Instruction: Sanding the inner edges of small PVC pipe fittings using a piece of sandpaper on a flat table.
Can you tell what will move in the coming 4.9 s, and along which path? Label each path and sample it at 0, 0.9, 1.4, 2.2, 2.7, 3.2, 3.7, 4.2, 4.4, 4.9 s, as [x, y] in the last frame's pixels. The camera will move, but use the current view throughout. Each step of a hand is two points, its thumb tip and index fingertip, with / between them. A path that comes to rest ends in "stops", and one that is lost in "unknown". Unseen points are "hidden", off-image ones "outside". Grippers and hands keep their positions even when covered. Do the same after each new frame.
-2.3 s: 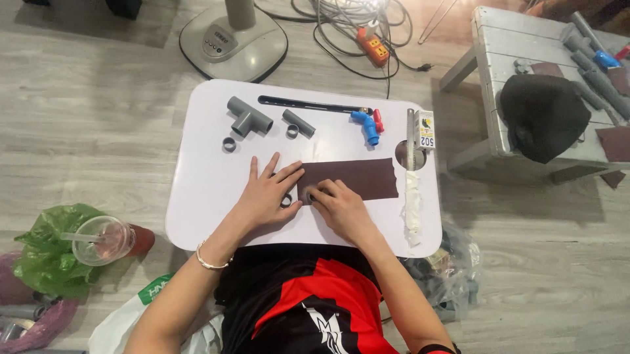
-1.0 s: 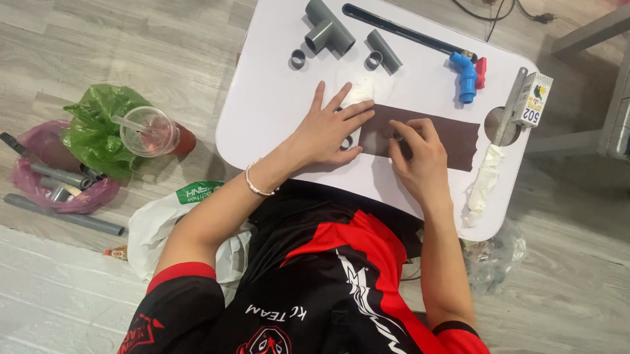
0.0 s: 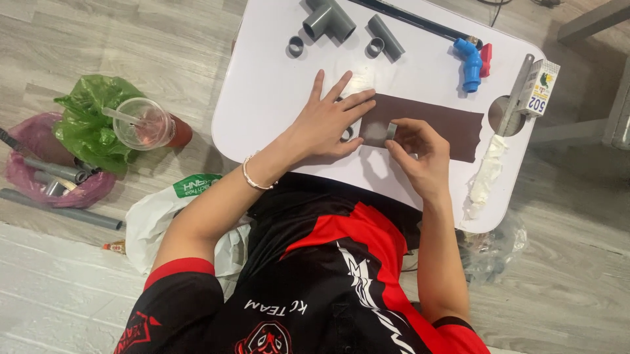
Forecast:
small gray PVC ring: [392, 131] [385, 138] [385, 135] [383, 132] [376, 131] [384, 130] [376, 135] [380, 127] stops
right hand: [386, 141]/[395, 121] [380, 146]/[391, 124] [383, 142]/[387, 124] [381, 138]/[386, 123] [374, 137]/[378, 121] [384, 137]/[387, 120] [373, 142]/[378, 126] [381, 133]/[382, 117] [380, 139]/[381, 125] [391, 132]/[388, 116]

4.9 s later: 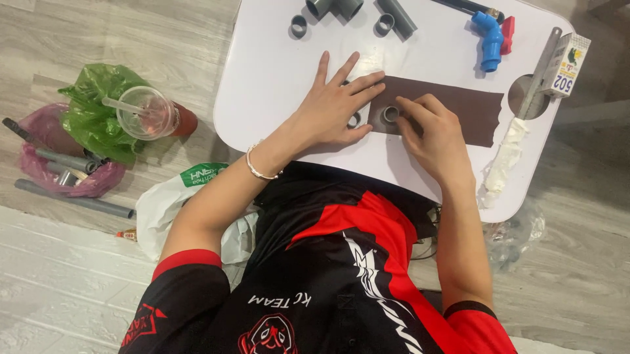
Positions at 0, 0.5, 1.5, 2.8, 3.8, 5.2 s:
small gray PVC ring: [391, 114] [390, 114] [387, 117] [399, 123] [409, 131] [396, 123]
right hand: [401, 117]/[397, 100] [396, 119]/[387, 107] [385, 129]/[385, 107] [400, 130]/[403, 116] [410, 138]/[409, 120] [393, 130]/[399, 118]

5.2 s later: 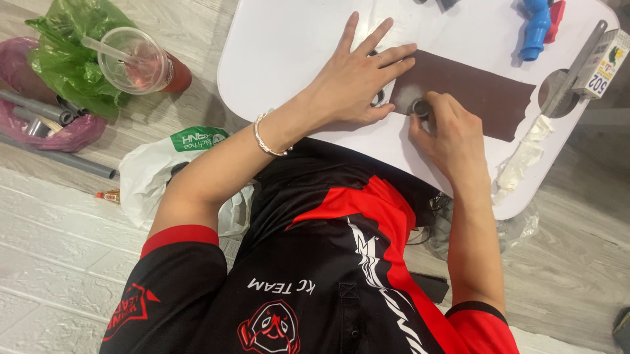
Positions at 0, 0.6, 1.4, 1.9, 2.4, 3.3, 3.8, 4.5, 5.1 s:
small gray PVC ring: [421, 108] [416, 101] [417, 107] [410, 102] [416, 97] [419, 98] [412, 104] [406, 97] [404, 96]
right hand: [417, 116]/[426, 104] [416, 108]/[421, 96] [412, 118]/[420, 91] [409, 118]/[412, 92] [415, 106]/[420, 90] [420, 104]/[423, 86] [412, 108]/[415, 97] [406, 103]/[408, 92] [404, 105]/[406, 94]

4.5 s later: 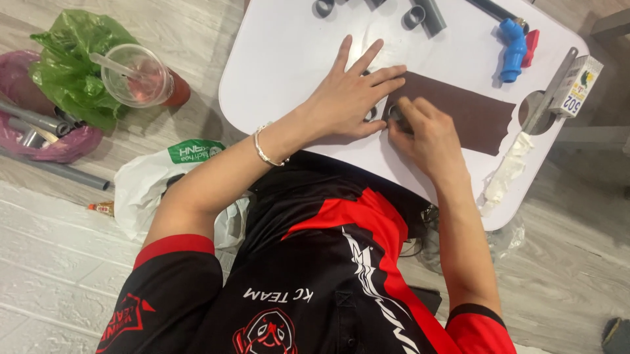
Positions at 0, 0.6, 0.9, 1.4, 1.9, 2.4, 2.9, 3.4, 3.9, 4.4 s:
right hand: [397, 119]/[398, 109] [395, 121]/[396, 110] [396, 122]/[400, 117] [399, 118]/[402, 113] [400, 116]/[405, 109] [397, 126]/[404, 122] [394, 123]/[406, 93] [400, 114]/[394, 106] [393, 121]/[387, 113] [394, 113]/[388, 106]

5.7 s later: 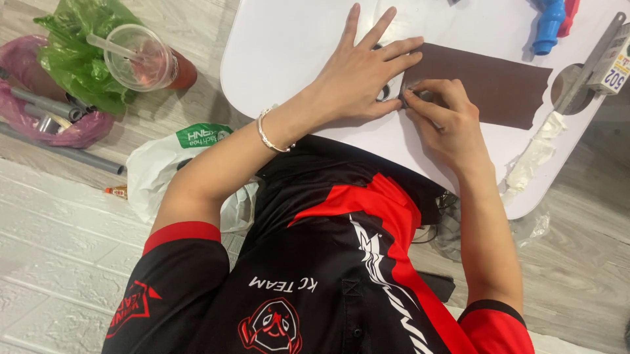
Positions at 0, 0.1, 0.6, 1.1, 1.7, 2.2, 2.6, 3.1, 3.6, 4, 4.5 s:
small gray PVC ring: [409, 97] [408, 95] [407, 88] [404, 96] [406, 94] [409, 83] [406, 89] [407, 89] [409, 80] [412, 87] [411, 89]
right hand: [413, 103]/[404, 94] [413, 98]/[407, 90] [411, 86]/[404, 81] [405, 96]/[395, 93] [409, 96]/[402, 93] [410, 84]/[402, 79] [407, 87]/[401, 87] [410, 91]/[401, 83] [411, 81]/[404, 76] [413, 87]/[409, 81] [412, 94]/[412, 82]

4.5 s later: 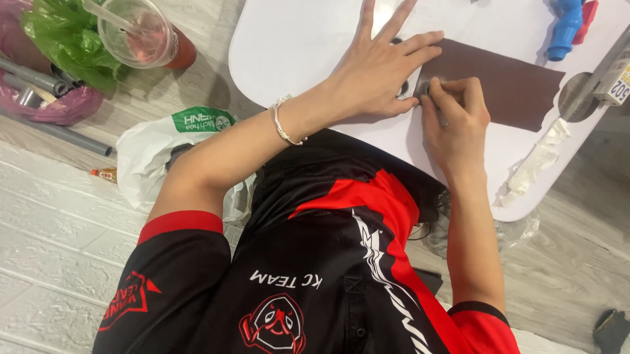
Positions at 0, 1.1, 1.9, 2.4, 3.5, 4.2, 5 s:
small gray PVC ring: [429, 88] [436, 80] [435, 79] [431, 90] [436, 81] [510, 112] [454, 110]
left hand: [418, 98]/[438, 45] [418, 104]/[440, 50] [421, 100]/[441, 47] [421, 104]/[440, 48] [420, 101]/[442, 44] [499, 49]/[530, 15] [388, 94]/[405, 68]
right hand: [429, 93]/[431, 81] [434, 82]/[437, 67] [433, 83]/[438, 69] [431, 92]/[435, 80] [432, 81]/[438, 69] [511, 127]/[518, 105] [447, 117]/[469, 97]

